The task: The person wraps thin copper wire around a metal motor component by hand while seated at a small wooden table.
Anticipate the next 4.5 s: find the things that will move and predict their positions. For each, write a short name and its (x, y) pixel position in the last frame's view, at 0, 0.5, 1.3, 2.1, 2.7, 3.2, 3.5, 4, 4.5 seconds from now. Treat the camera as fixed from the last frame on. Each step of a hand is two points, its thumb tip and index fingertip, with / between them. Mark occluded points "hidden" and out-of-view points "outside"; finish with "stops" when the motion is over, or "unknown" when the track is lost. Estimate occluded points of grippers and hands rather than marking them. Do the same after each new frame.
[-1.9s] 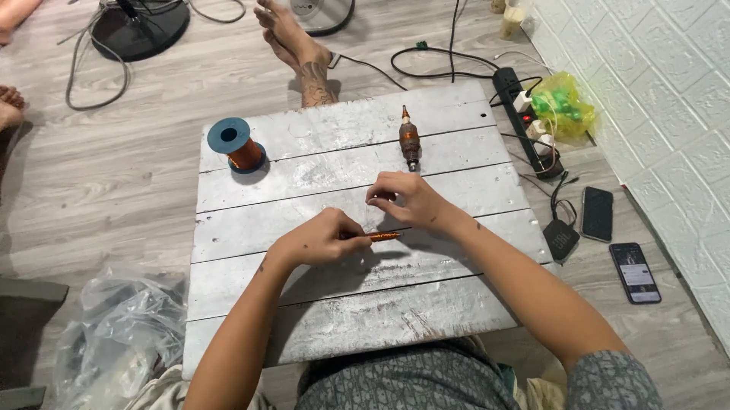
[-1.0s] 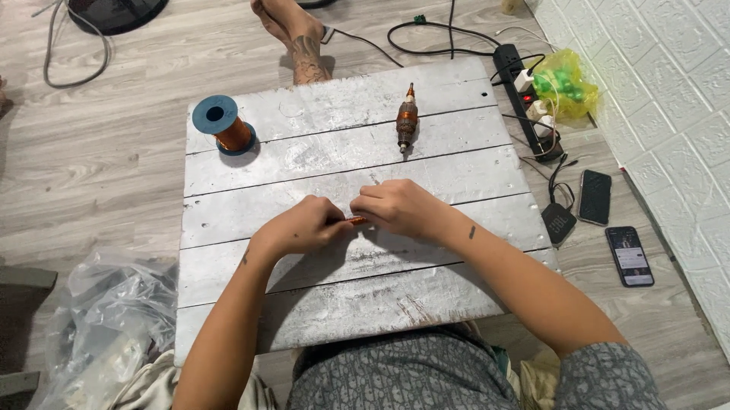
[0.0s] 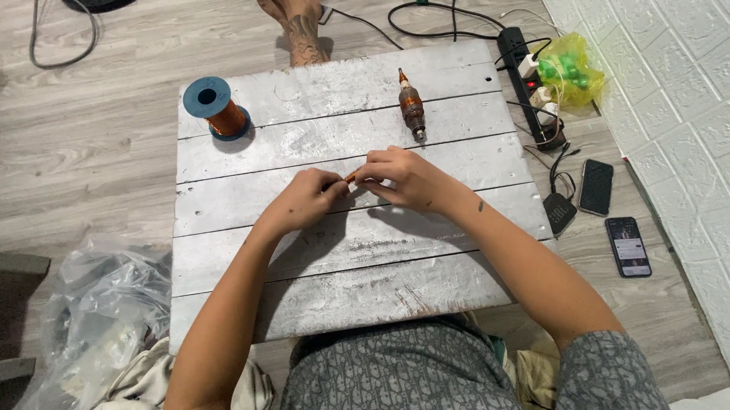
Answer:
thin metal rod wound with copper wire: (351, 178) (358, 174) (356, 150) (320, 127) (295, 120) (246, 152) (135, 116) outside (107, 172)
motor armature: (412, 107) (412, 107) (412, 107) (442, 99) (443, 109) (433, 96) (416, 129) (457, 99) (465, 89)
left hand: (345, 183)/(348, 197) (345, 182)/(341, 204) (350, 161)/(355, 175) (319, 143)/(325, 151) (295, 135)/(304, 146) (244, 167)/(256, 170) (143, 136)/(161, 147) outside/(24, 207) outside/(11, 287)
right hand: (361, 183)/(356, 183) (364, 176)/(359, 174) (360, 176)/(360, 176) (466, 87)/(429, 91) (456, 112)/(433, 100) (427, 113)/(443, 105) (419, 145)/(433, 115) (452, 113)/(459, 105) (450, 95)/(480, 111)

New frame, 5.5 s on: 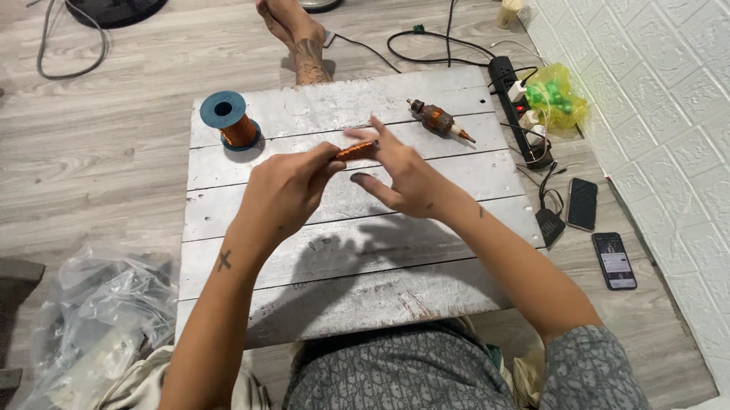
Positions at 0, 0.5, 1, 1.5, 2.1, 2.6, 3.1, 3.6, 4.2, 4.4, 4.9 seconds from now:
thin metal rod wound with copper wire: (355, 149) (378, 209) (343, 151) (356, 186) (358, 186) (377, 211) (371, 212) (352, 164) (318, 139) (331, 147) (341, 152)
left hand: (335, 162)/(334, 161) (358, 216)/(358, 211) (333, 168)/(334, 168) (348, 193)/(350, 201) (350, 191)/(351, 201) (363, 213)/(357, 226) (359, 216)/(356, 234) (356, 177)/(352, 182) (332, 157)/(331, 159) (343, 165)/(342, 167) (355, 167)/(355, 169)
right hand: (352, 176)/(341, 157) (373, 181)/(375, 180) (362, 185)/(358, 184) (368, 190)/(367, 188) (366, 188)/(366, 188) (367, 182)/(366, 182) (363, 194)/(364, 193) (360, 191)/(360, 190) (379, 163)/(373, 160) (375, 164)/(372, 164) (371, 174)/(374, 166)

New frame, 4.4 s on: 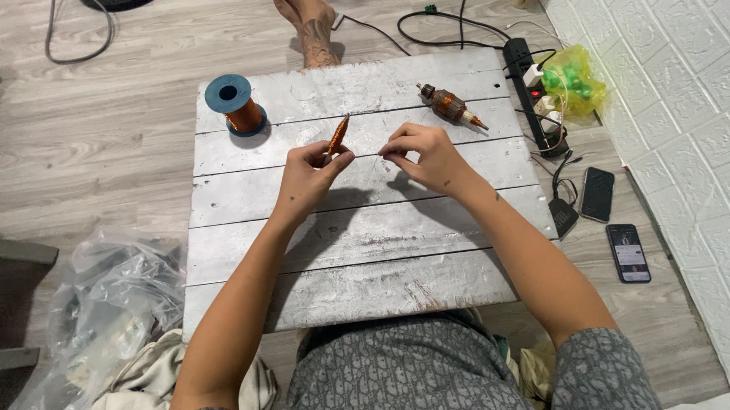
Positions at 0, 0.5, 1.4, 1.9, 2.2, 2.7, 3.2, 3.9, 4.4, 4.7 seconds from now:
thin metal rod wound with copper wire: (339, 134) (349, 139) (362, 141) (359, 138) (365, 139) (368, 141) (345, 134) (299, 121) (267, 105) (269, 106)
left hand: (351, 153)/(350, 155) (363, 156)/(363, 157) (383, 160)/(383, 165) (375, 150)/(371, 164) (378, 154)/(376, 165) (382, 157)/(379, 168) (361, 146)/(359, 158) (313, 127)/(314, 142) (266, 110)/(270, 141) (268, 110)/(268, 146)
right hand: (384, 152)/(381, 153) (380, 162)/(383, 155) (400, 197)/(407, 201) (418, 190)/(409, 208) (432, 184)/(416, 195) (446, 179)/(447, 168) (452, 188)/(436, 186) (470, 147)/(463, 151) (475, 127)/(469, 127) (485, 127)/(479, 126)

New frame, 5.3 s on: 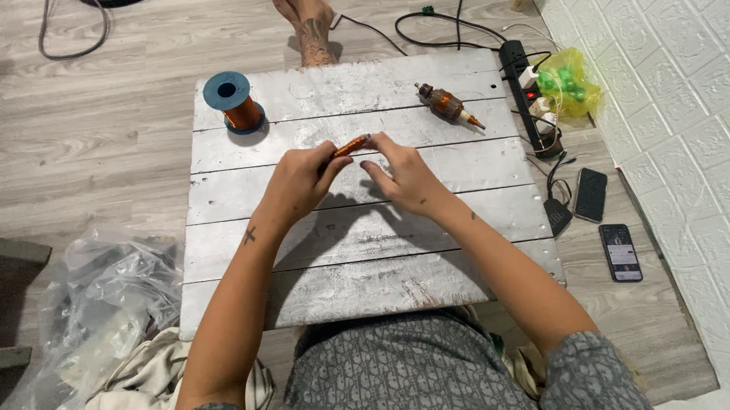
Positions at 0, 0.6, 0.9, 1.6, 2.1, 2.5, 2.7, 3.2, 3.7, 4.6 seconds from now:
thin metal rod wound with copper wire: (349, 147) (373, 184) (359, 163) (379, 191) (356, 144) (374, 177) (361, 156) (390, 191) (360, 148) (364, 158)
left hand: (347, 157)/(332, 169) (358, 192)/(359, 190) (350, 171)/(349, 170) (371, 193)/(366, 196) (353, 151)/(349, 162) (368, 183)/(365, 184) (358, 162)/(355, 166) (381, 193)/(377, 198) (353, 159)/(354, 162) (355, 170)/(355, 169)
right hand: (361, 166)/(354, 144) (369, 161)/(369, 161) (372, 172)/(375, 168) (372, 170)/(371, 169) (365, 175)/(370, 172) (375, 166)/(377, 163) (372, 169)/(372, 165) (378, 162)/(375, 160) (373, 170)/(370, 168) (372, 179)/(371, 176)

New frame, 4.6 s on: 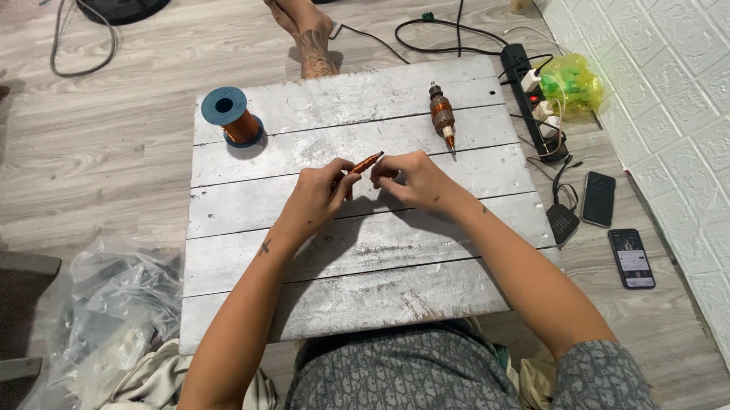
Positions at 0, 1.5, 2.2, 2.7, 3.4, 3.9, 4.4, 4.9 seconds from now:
thin metal rod wound with copper wire: (365, 164) (382, 195) (365, 169) (344, 144) (313, 129) (311, 103) (215, 52) (166, 131)
motor armature: (441, 115) (441, 115) (441, 115) (400, 113) (396, 121) (393, 127) (393, 128) (424, 93)
left hand: (356, 177)/(356, 175) (376, 198)/(375, 205) (365, 171)/(361, 183) (345, 152)/(344, 166) (313, 138)/(317, 152) (311, 113)/(313, 128) (217, 63)/(225, 92) (167, 140)/(173, 165)
right hand: (373, 186)/(373, 183) (375, 177)/(375, 179) (368, 181)/(369, 179) (415, 121)/(423, 99) (423, 130)/(425, 121) (429, 116)/(424, 116) (425, 107)/(418, 107) (448, 99)/(446, 82)

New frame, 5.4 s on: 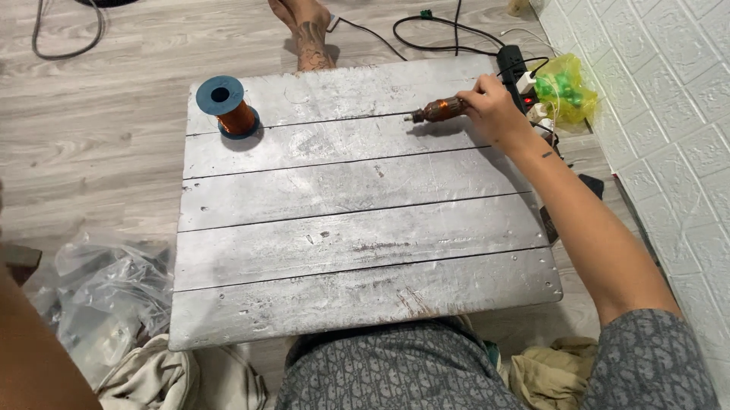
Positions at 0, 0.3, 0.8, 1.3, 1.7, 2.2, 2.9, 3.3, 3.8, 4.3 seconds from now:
thin metal rod wound with copper wire: (177, 122) (186, 131) (202, 147) (361, 180) (357, 170) (379, 208) (369, 195) (361, 173) (354, 161) (359, 159)
right hand: (462, 105)/(456, 94) (470, 106)/(464, 93) (448, 94)/(446, 69) (368, 187)/(364, 197) (372, 180)/(376, 180) (375, 167)/(379, 168) (369, 170)/(375, 172) (371, 181)/(376, 181) (369, 188)/(375, 188) (371, 181)/(377, 181)

